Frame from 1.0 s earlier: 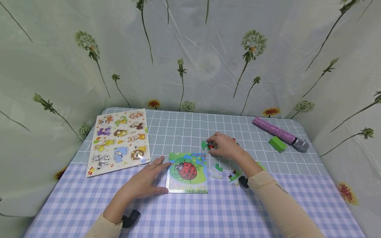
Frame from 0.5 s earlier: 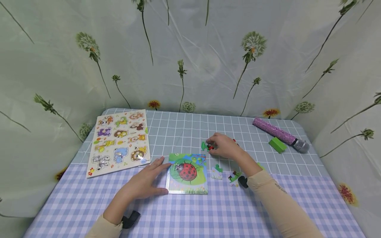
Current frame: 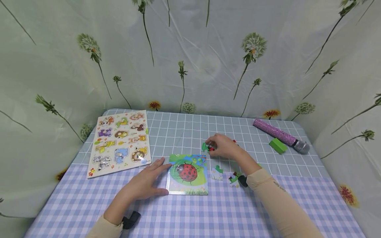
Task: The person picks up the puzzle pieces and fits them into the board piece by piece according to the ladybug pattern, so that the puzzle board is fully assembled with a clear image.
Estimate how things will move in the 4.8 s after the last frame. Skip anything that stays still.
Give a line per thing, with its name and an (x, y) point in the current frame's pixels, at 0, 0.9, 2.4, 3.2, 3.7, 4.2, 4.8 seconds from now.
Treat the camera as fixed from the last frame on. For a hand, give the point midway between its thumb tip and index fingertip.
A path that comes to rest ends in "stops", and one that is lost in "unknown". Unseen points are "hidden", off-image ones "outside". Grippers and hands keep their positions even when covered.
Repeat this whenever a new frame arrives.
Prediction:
green ladybug-head puzzle piece: (207, 147) (204, 151) (182, 168) (177, 172) stops
right hand: (206, 150) (204, 153) (185, 170) (179, 175) (177, 175) stops

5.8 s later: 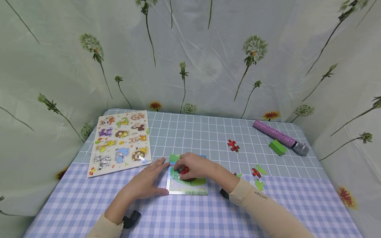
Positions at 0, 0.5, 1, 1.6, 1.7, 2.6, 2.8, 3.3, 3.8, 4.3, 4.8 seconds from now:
right hand: (175, 176) (175, 177) (187, 163) (217, 145) (221, 144) (232, 144) (231, 145) (232, 145) (232, 146) stops

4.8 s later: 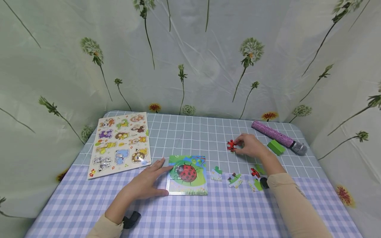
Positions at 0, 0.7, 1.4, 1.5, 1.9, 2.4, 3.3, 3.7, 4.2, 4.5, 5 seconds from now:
red black-spotted puzzle piece: (232, 146) (233, 147) (223, 149) (221, 150) (213, 156) (203, 162) (190, 170) stops
right hand: (233, 148) (232, 149) (223, 151) (220, 153) (212, 159) (203, 165) (191, 173) (189, 174) stops

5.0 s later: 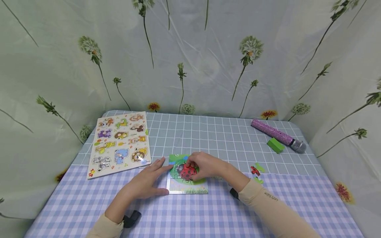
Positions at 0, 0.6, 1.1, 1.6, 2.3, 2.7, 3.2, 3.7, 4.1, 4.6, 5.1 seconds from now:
right hand: (187, 175) (186, 174) (185, 174) (197, 165) (231, 161) (250, 160) (258, 169) stops

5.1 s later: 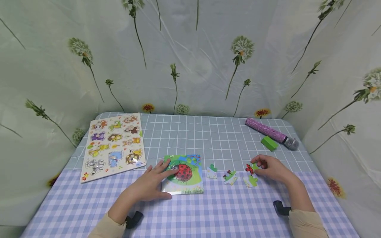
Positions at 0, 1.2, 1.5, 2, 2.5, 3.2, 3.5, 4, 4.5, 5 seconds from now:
red and light-green puzzle piece: (252, 169) (252, 169) (252, 168) (248, 165) (231, 163) (211, 167) (208, 167) (201, 168) (195, 170) (195, 170)
right hand: (252, 169) (252, 171) (252, 173) (248, 169) (232, 166) (212, 170) (208, 170) (201, 171) (196, 173) (194, 174)

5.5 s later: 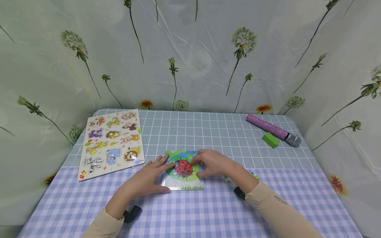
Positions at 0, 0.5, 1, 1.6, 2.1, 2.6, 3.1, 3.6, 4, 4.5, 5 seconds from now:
right hand: (193, 172) (193, 171) (192, 172) (192, 173) (199, 167) (209, 169) (211, 172) (211, 173) (210, 173) (210, 173) (207, 172)

